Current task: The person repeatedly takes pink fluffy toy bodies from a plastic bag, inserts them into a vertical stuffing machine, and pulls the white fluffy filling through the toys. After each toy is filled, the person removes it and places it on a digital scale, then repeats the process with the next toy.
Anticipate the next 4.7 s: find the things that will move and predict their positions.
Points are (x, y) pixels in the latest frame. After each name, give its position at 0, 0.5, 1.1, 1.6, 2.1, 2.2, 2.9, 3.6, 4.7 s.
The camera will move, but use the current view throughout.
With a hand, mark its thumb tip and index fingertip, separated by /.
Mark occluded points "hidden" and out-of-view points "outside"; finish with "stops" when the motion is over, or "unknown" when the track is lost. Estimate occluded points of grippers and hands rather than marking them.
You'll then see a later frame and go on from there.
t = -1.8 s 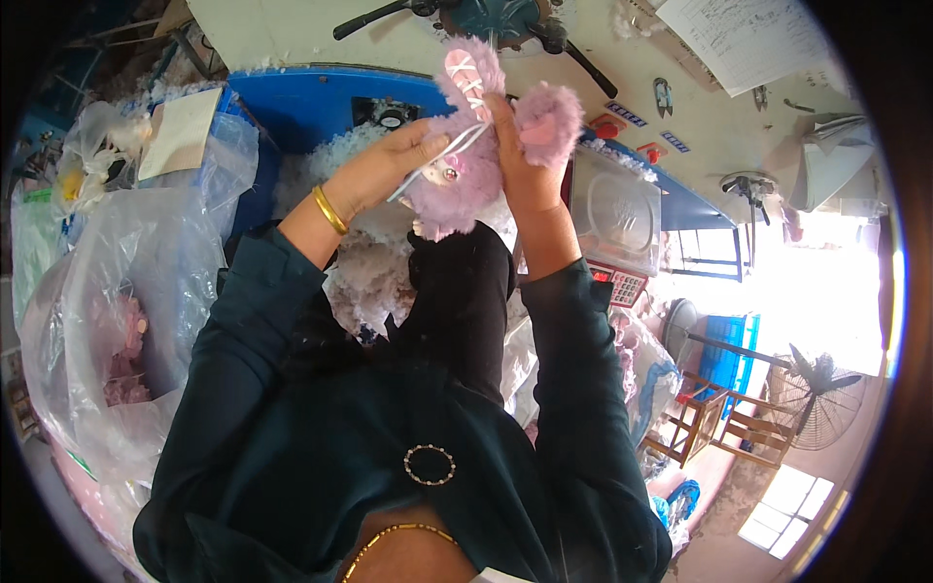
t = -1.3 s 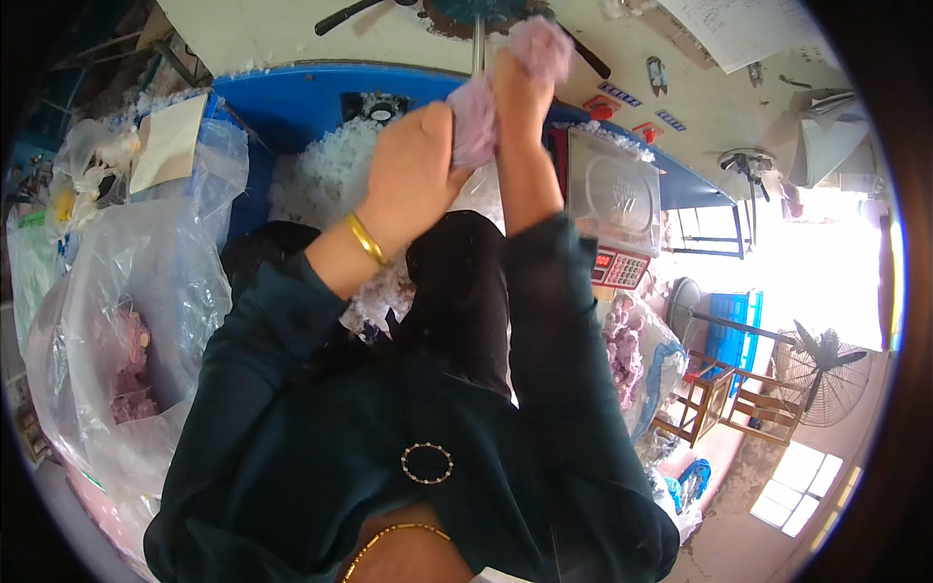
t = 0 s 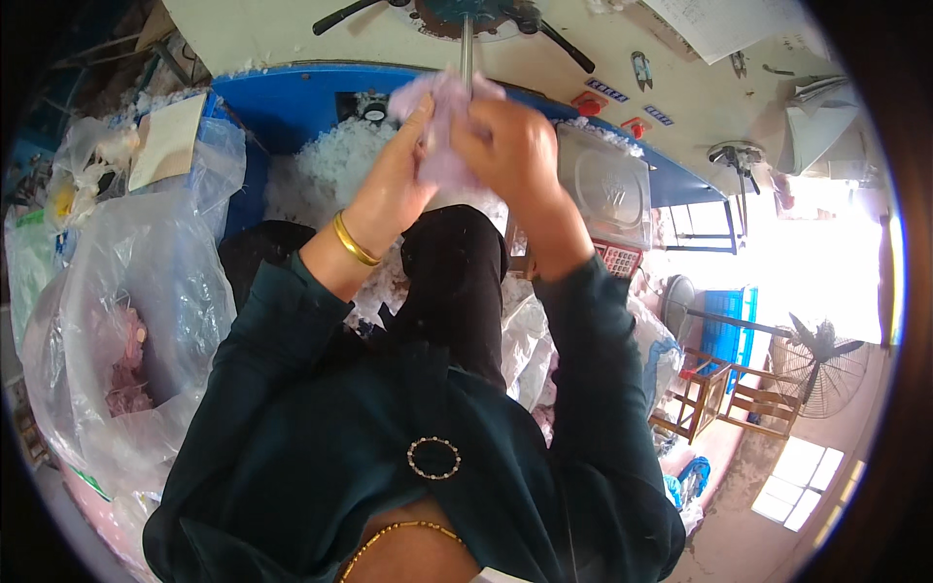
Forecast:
pink plush bunny toy: (446, 131) (449, 86) (451, 96) (438, 103) (439, 145) (447, 148) (436, 126) (473, 130) (441, 112)
left hand: (432, 113)/(461, 111) (475, 154)/(440, 144) (434, 85)/(448, 102) (462, 123)/(454, 126) (421, 118)/(456, 124) (418, 122)/(456, 128) (459, 190)/(463, 155) (457, 114)/(464, 109) (447, 141)/(455, 124)
right hand: (455, 134)/(477, 138) (460, 66)/(475, 69) (463, 43)/(480, 57) (453, 68)/(465, 80) (462, 100)/(475, 116) (466, 109)/(477, 123) (469, 129)/(484, 144) (503, 116)/(498, 119) (412, 148)/(464, 102)

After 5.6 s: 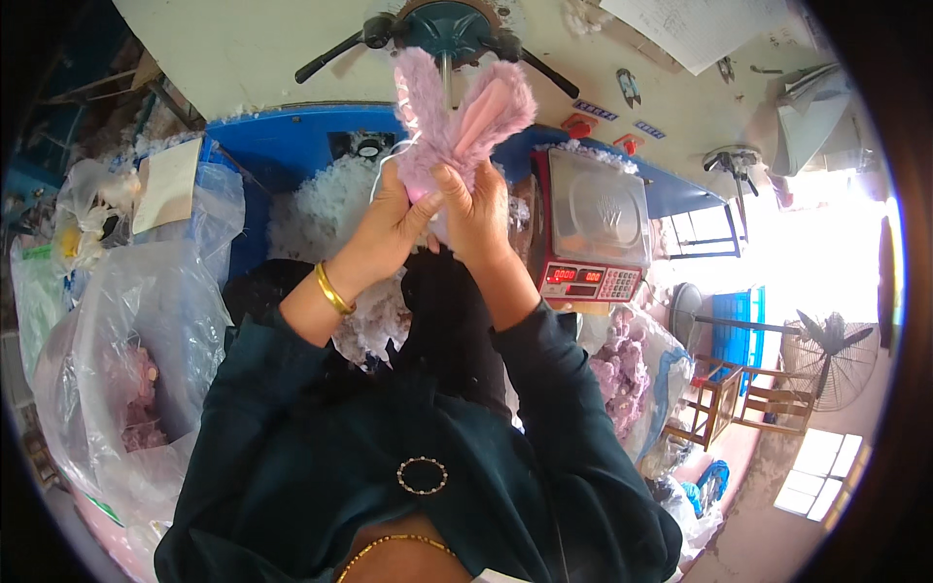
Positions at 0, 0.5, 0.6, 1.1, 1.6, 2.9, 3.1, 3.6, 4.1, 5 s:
pink plush bunny toy: (442, 157) (460, 220) (538, 198) (595, 216) (511, 218) (525, 217) hidden hidden hidden hidden
pink plush bunny toy: hidden hidden hidden hidden hidden hidden hidden (191, 302) (323, 288) (365, 280)
left hand: (440, 194)/(419, 150) (432, 257)/(446, 227) (410, 253)/(428, 236) (384, 279)/(395, 286) (432, 333)/(426, 281) (409, 294)/(416, 277) (196, 321)/(186, 308) (187, 314)/(187, 302) (288, 259)/(312, 253) (347, 308)/(359, 267)
right hand: (434, 169)/(440, 142) (447, 280)/(466, 197) (524, 227)/(535, 189) (646, 210)/(653, 223) (507, 245)/(511, 208) (517, 239)/(536, 199) (590, 298)/(602, 261) (509, 275)/(506, 257) (356, 317)/(352, 280) (377, 343)/(372, 317)

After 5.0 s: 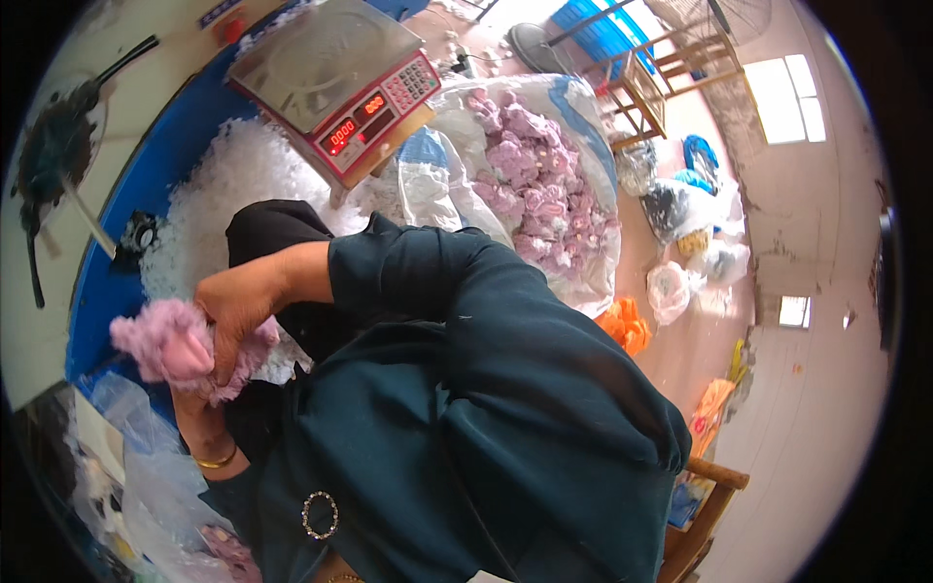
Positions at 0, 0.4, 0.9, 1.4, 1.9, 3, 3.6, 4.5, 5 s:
pink plush bunny toy: (189, 347) (160, 321) (170, 285) (126, 223) (140, 228) (133, 243) (171, 278) (113, 207) (111, 215)
left hand: (212, 371)/(188, 337) (161, 349)/(152, 327) (118, 310)/(132, 287) (111, 226)/(111, 211) (120, 248)/(128, 226) (133, 268)/(130, 251) (156, 264)/(173, 237) (165, 225)/(145, 228) (98, 226)/(123, 237)
right hand: (227, 385)/(216, 365) (191, 351)/(182, 337) (174, 269)/(150, 249) (100, 217)/(90, 181) (114, 206)/(114, 188) (114, 177)/(131, 192) (208, 307)/(211, 275) (99, 193)/(111, 177) (79, 184)/(97, 169)

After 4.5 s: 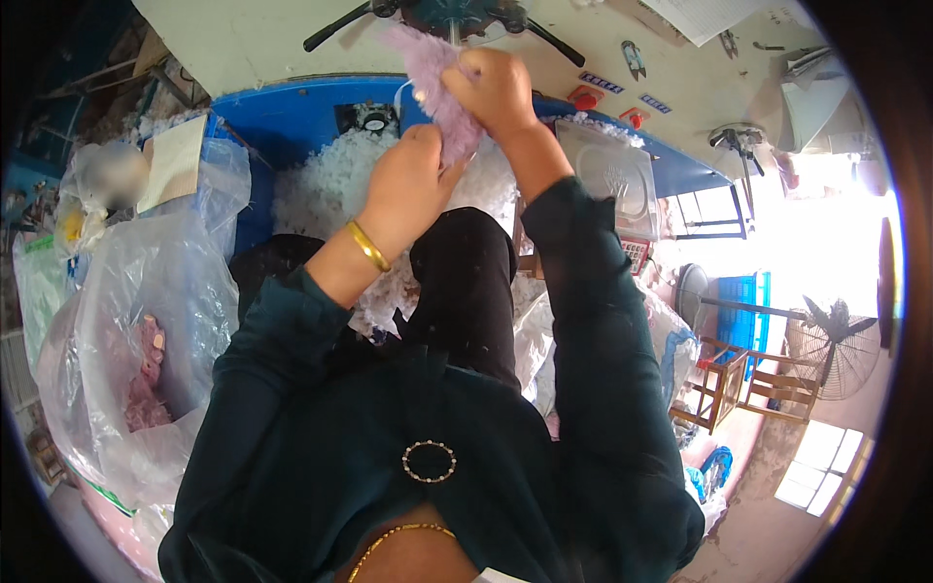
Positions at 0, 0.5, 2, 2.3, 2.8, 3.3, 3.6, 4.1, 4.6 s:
pink plush bunny toy: (442, 99) (440, 103) (438, 130) (428, 112) (455, 144) (415, 121) (451, 117) (463, 112) (439, 97)
left hand: (459, 163)/(440, 142) (435, 97)/(435, 129) (460, 182)/(456, 153) (445, 158)/(444, 126) (409, 113)/(455, 125) (446, 138)/(445, 113) (487, 162)/(471, 125) (465, 145)/(442, 107) (436, 128)/(416, 102)
right hand: (445, 77)/(464, 83) (441, 49)/(458, 62) (464, 128)/(480, 143) (449, 114)/(469, 129) (474, 134)/(495, 150) (431, 172)/(442, 95) (472, 162)/(471, 103) (445, 132)/(465, 86) (405, 116)/(450, 79)

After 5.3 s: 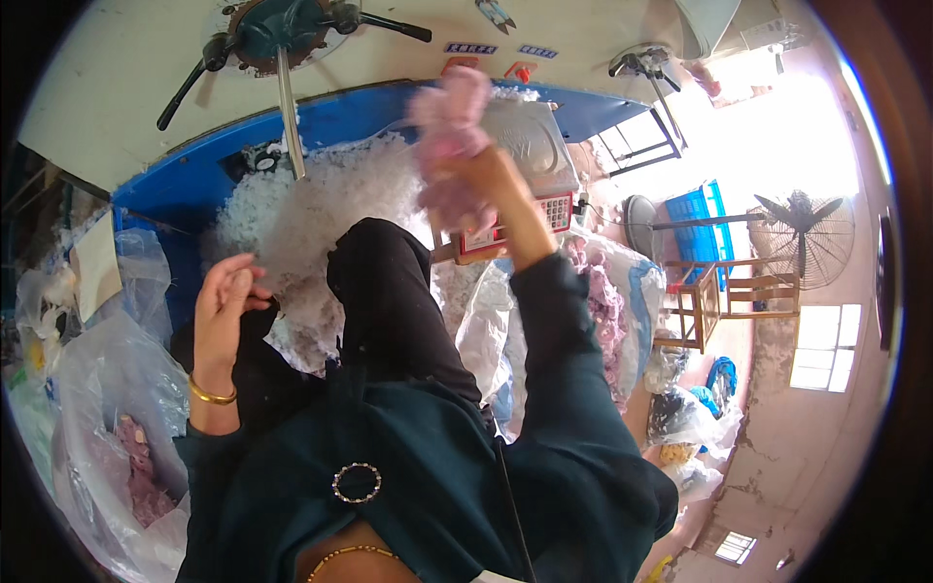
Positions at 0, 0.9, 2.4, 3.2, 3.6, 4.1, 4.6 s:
pink plush bunny toy: (453, 149) (516, 159) hidden hidden hidden hidden hidden
pink plush bunny toy: hidden (114, 399) (305, 266) (299, 174) (300, 167) (317, 163) (315, 124)
left hand: (244, 274)/(251, 257) (130, 407)/(115, 403) (294, 285)/(287, 252) (287, 173)/(277, 160) (274, 140)/(291, 132) (295, 194)/(284, 164) (326, 172)/(290, 151)
right hand: (443, 163)/(452, 154) (528, 128)/(549, 135) (326, 292)/(302, 245) (332, 183)/(324, 154) (290, 84)/(322, 74) (328, 148)/(331, 127) (311, 49)/(319, 36)

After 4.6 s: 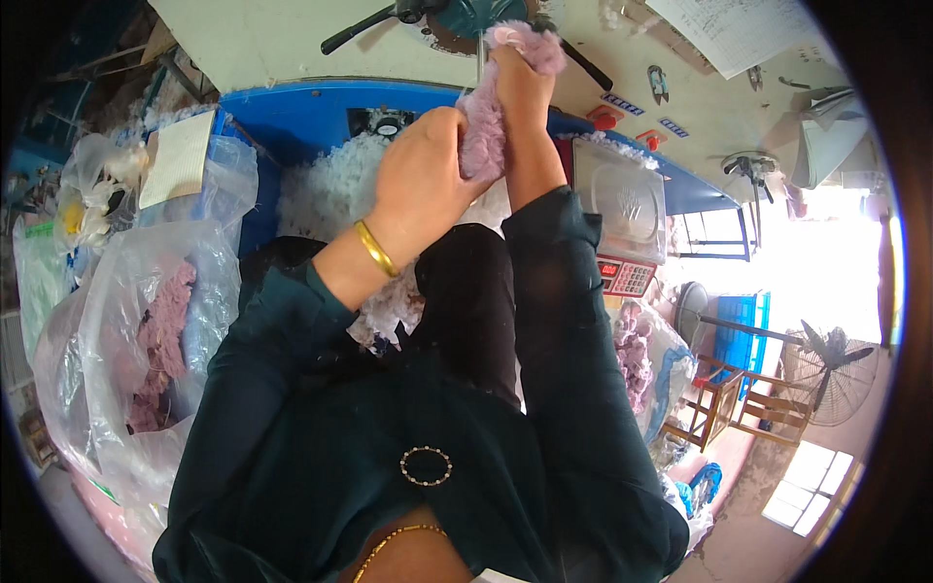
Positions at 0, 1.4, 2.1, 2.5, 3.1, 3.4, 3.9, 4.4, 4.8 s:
pink plush bunny toy: (485, 120) (463, 95) (457, 111) (445, 134) (445, 151) (465, 144) (453, 127) (471, 164) (459, 127)
left hand: (484, 170)/(460, 136) (471, 146)/(462, 151) (450, 123)/(467, 130) (478, 175)/(472, 163) (446, 158)/(454, 152) (463, 190)/(477, 164) (468, 174)/(471, 150) (428, 139)/(468, 141) (472, 140)/(486, 134)
right hand: (500, 47)/(509, 37) (465, 76)/(492, 82) (464, 66)/(481, 75) (463, 103)/(479, 117) (467, 108)/(486, 123) (480, 136)/(496, 154) (472, 119)/(496, 136) (488, 139)/(498, 154) (469, 177)/(480, 115)

